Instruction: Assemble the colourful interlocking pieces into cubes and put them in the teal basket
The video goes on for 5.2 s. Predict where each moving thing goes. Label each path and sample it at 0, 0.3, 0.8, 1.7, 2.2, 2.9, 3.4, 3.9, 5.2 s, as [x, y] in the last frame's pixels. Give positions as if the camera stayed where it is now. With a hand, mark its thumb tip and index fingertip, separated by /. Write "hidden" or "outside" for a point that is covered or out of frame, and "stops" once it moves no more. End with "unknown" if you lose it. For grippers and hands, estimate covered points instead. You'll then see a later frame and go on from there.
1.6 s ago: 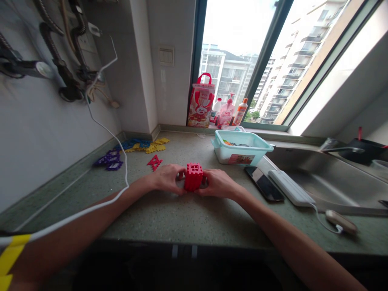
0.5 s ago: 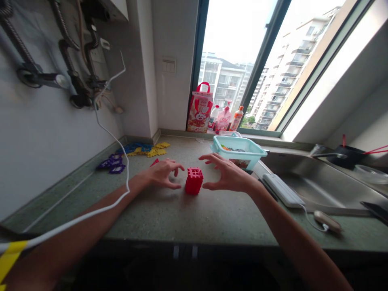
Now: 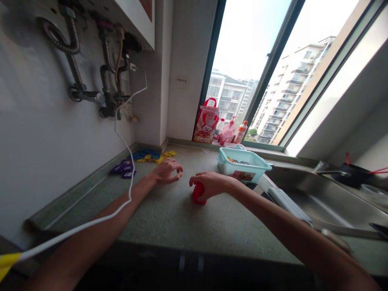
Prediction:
tall red interlocking block: [199, 190] [198, 190] [199, 189] [243, 158] [245, 160] hidden hidden hidden hidden
flat red square block: [199, 200] [199, 200] [199, 200] [199, 200] [199, 200] [199, 200] [199, 196] [218, 165] [248, 161]
red triangular interlocking pieces: [166, 172] [166, 172] [166, 172] [166, 172] [166, 172] [166, 172] [167, 173] [173, 172] [187, 177]
left hand: [181, 175]/[181, 174] [181, 175]/[181, 175] [182, 175]/[183, 175] [181, 175]/[185, 173] [182, 174]/[185, 172] [173, 163]/[172, 162] [169, 178]/[167, 169] [173, 177]/[174, 171] [183, 185]/[189, 177]
right hand: [200, 201]/[190, 186] [200, 201]/[190, 187] [201, 198]/[192, 187] [241, 166]/[242, 163] [244, 165]/[244, 163] [232, 153]/[231, 147] [200, 205]/[193, 185] [217, 170]/[213, 160] [252, 135]/[253, 129]

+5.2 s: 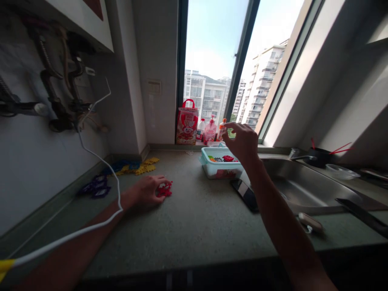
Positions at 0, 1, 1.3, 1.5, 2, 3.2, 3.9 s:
red triangular interlocking pieces: [166, 189] [174, 198] [174, 196] [175, 190] [176, 185] stops
left hand: [163, 198]/[169, 188] [169, 201]/[169, 198] [167, 199]/[167, 194] [168, 193]/[169, 188] [168, 189]/[168, 184] [170, 192]/[170, 186] [169, 192]/[170, 182]
right hand: [225, 135]/[225, 130] [183, 198]/[180, 198] [181, 198]/[181, 195] [181, 193]/[179, 187] [185, 184]/[183, 182] [184, 188]/[183, 187] [184, 187]/[183, 185]

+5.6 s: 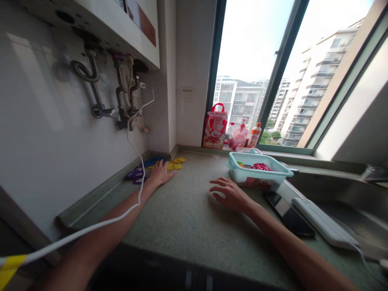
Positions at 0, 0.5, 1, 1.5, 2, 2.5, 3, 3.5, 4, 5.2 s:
yellow square tile: hidden hidden hidden hidden [156, 170] [162, 177] [153, 191] stops
cluster of yellow tiles: [176, 164] [176, 164] [176, 164] [176, 164] [184, 168] [184, 168] [184, 168] [184, 168] [184, 168] [188, 166]
left hand: [175, 171]/[168, 162] [177, 173]/[173, 167] [171, 167]/[162, 162] [170, 170]/[161, 162] [186, 176]/[181, 168] [164, 177]/[160, 174] [164, 170]/[169, 169] [164, 170]/[172, 167] [177, 168]/[183, 164] [192, 171]/[188, 161]
right hand: [215, 194]/[210, 193] [216, 195]/[210, 195] [215, 196]/[210, 197] stops

